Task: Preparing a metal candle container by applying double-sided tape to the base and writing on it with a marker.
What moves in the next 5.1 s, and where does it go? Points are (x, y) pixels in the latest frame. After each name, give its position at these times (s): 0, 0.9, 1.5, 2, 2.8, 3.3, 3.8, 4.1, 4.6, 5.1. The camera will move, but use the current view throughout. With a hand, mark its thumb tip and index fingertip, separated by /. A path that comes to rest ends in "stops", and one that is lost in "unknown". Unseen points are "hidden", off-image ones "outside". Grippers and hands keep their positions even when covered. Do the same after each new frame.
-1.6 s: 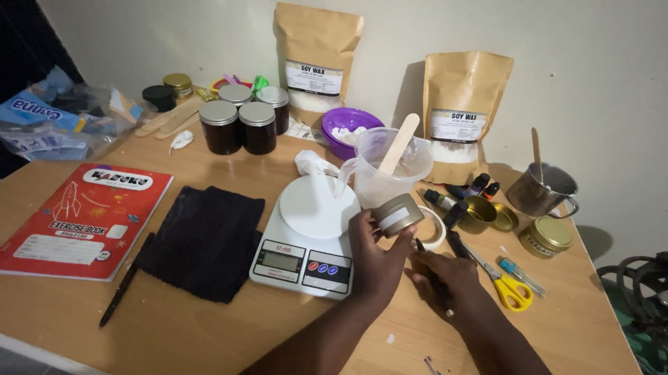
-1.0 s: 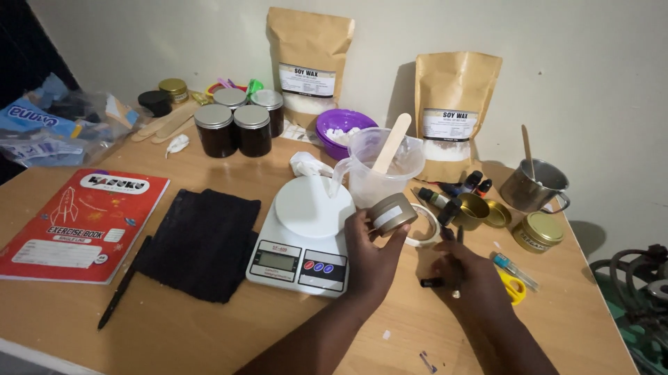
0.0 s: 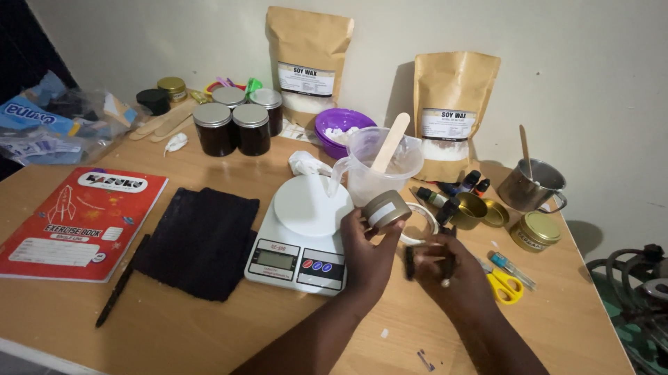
round metal candle tin with white tape label: (386, 210) (429, 238) (455, 247) (450, 249) (431, 250) (426, 251) (427, 253) (432, 262) (447, 249) (446, 250)
black marker with silver end: (449, 257) (515, 261) (490, 254) (482, 257) (444, 268) (446, 268) (444, 269) (454, 265) (470, 254) (471, 253)
black marker cap: (409, 262) (460, 255) (413, 242) (379, 232) stops
left hand: (400, 224)/(368, 208) (436, 255)/(410, 225) (417, 268)/(405, 267) (431, 270)/(423, 223) (435, 279)/(437, 228) (430, 269)/(428, 227) (432, 271)/(430, 231) (408, 255)/(414, 220) (393, 240)/(400, 212) (410, 269)/(409, 240)
right hand: (413, 271)/(422, 248) (493, 244)/(490, 220) (441, 265)/(471, 226) (437, 268)/(462, 225) (418, 287)/(418, 257) (413, 292)/(419, 257) (413, 293)/(417, 259) (417, 286)/(428, 250) (430, 264)/(450, 235) (431, 265)/(449, 233)

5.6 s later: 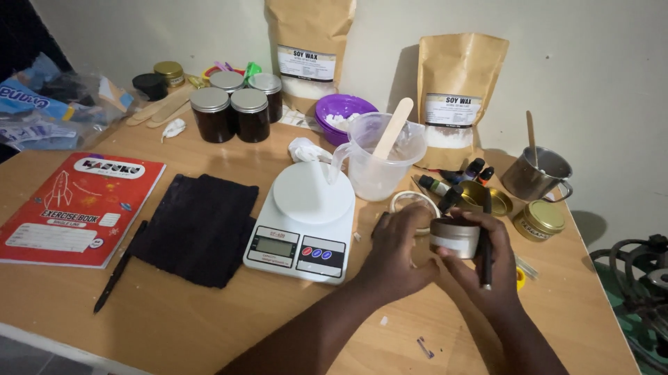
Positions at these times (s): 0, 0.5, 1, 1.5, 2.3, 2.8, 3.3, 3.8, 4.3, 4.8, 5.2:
round metal candle tin with white tape label: (454, 237) (445, 238) (437, 244) (428, 246) (424, 245) (420, 242) stops
black marker with silver end: (486, 242) (497, 252) (536, 251) (504, 261) (503, 245) (501, 253) (492, 259) (494, 272) (504, 270) (501, 271) (500, 274)
left hand: (433, 260)/(428, 213) (442, 260)/(434, 222) (433, 261)/(431, 234) (438, 258)/(437, 221) (439, 258)/(431, 225) (431, 250)/(430, 224) (430, 252)/(425, 219) (435, 253)/(418, 212) (441, 248)/(430, 215) (440, 251)/(423, 213) (439, 249)/(426, 220)
right hand: (441, 254)/(464, 218) (490, 232)/(468, 211) (500, 220)/(497, 226) (468, 240)/(460, 235) (461, 234)/(455, 244) (450, 241)/(448, 242) (442, 245)/(442, 251) (434, 248)/(436, 261) (449, 243)/(447, 253) (443, 243)/(446, 259) (440, 244)/(444, 259)

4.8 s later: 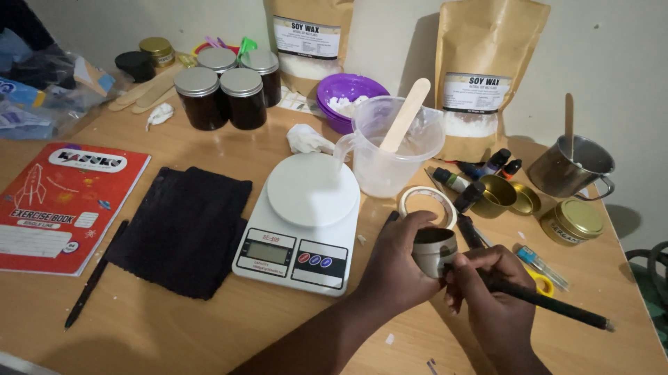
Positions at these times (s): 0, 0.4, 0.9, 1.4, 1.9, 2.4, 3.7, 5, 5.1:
black marker with silver end: (530, 297) (530, 302) (529, 303) (539, 312) (549, 170) (486, 201) (556, 219) (545, 260) (544, 260)
small green essential oil bottle with black cap: (450, 179) (450, 179) (450, 179) (450, 179) (450, 179) (450, 179) (509, 195) (492, 225) (492, 225)
right hand: (459, 258)/(462, 276) (455, 259)/(459, 276) (454, 259)/(459, 277) (505, 259)/(476, 255) (526, 155)/(532, 151) (472, 202)/(470, 184) (515, 204)/(525, 208) (501, 240)/(505, 221) (502, 241)/(506, 220)

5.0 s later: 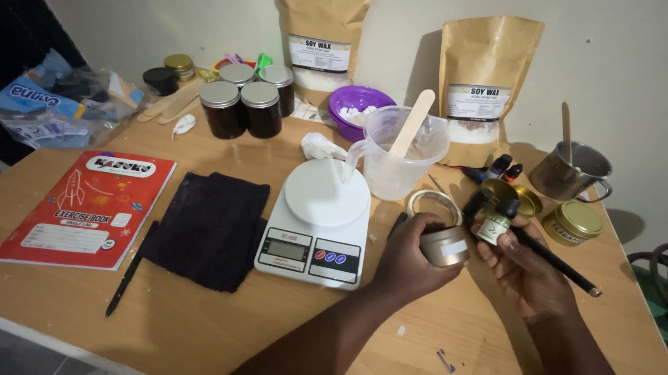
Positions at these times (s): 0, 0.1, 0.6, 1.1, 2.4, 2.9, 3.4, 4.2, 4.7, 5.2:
black marker with silver end: (546, 255) (545, 256) (564, 286) (573, 285) (574, 286) (569, 276) (567, 272) (487, 271) (481, 274) (506, 257)
small green essential oil bottle with black cap: (496, 224) (496, 225) (492, 250) (508, 255) (510, 254) (506, 246) (506, 242) hidden hidden hidden
left hand: (463, 262)/(446, 227) (463, 262)/(446, 228) (467, 258)/(445, 233) (462, 261)/(446, 231) (461, 261)/(446, 230) (461, 257)/(443, 229) (462, 258)/(443, 233) (468, 270)/(446, 237) (474, 274)/(457, 231) (472, 280)/(449, 223)
right hand: (505, 238)/(508, 220) (506, 239)/(509, 220) (506, 265)/(487, 227) (521, 274)/(504, 233) (519, 271)/(508, 228) (518, 261)/(504, 224) (515, 257)/(503, 219) (463, 267)/(471, 233) (460, 273)/(466, 240) (499, 245)/(511, 227)

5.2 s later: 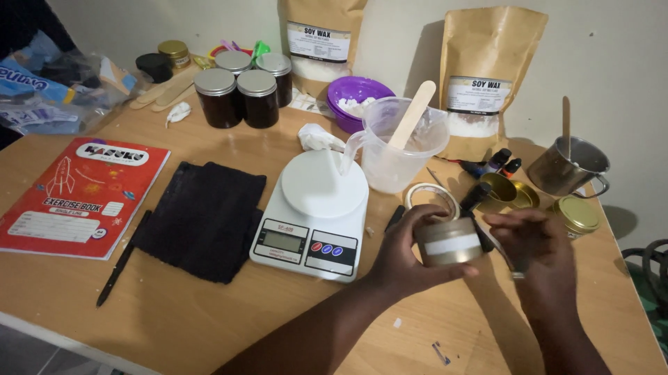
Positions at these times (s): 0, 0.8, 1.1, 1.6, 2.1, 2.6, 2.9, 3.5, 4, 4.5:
black marker with silver end: (503, 250) (545, 294) (534, 279) (543, 274) (537, 276) stops
left hand: (470, 272)/(448, 215) (458, 260)/(440, 212) (462, 260)/(446, 218) (461, 258)/(447, 235) stops
right hand: (496, 238)/(509, 220) (476, 251)/(479, 242) (461, 255)/(461, 251) (471, 251)/(469, 258) (464, 251)/(466, 261) stops

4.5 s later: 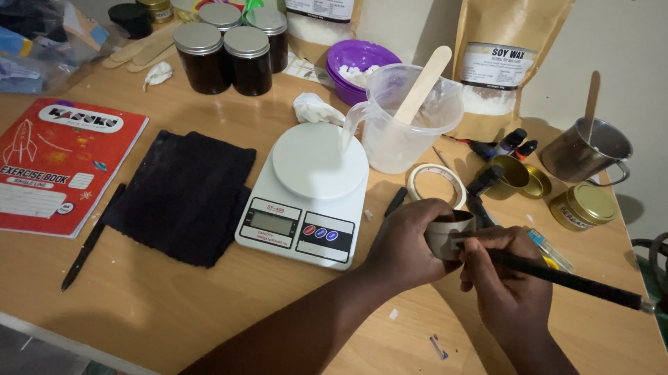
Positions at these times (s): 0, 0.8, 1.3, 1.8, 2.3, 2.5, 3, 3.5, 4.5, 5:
right hand: (472, 244)/(473, 252) (472, 243)/(473, 255) (472, 244)/(474, 252) (471, 244)/(473, 259) (473, 244)/(474, 260) (473, 245)/(473, 259) (473, 243)/(473, 256) (475, 243)/(477, 254) (487, 243)/(489, 254) (476, 245)/(477, 254)

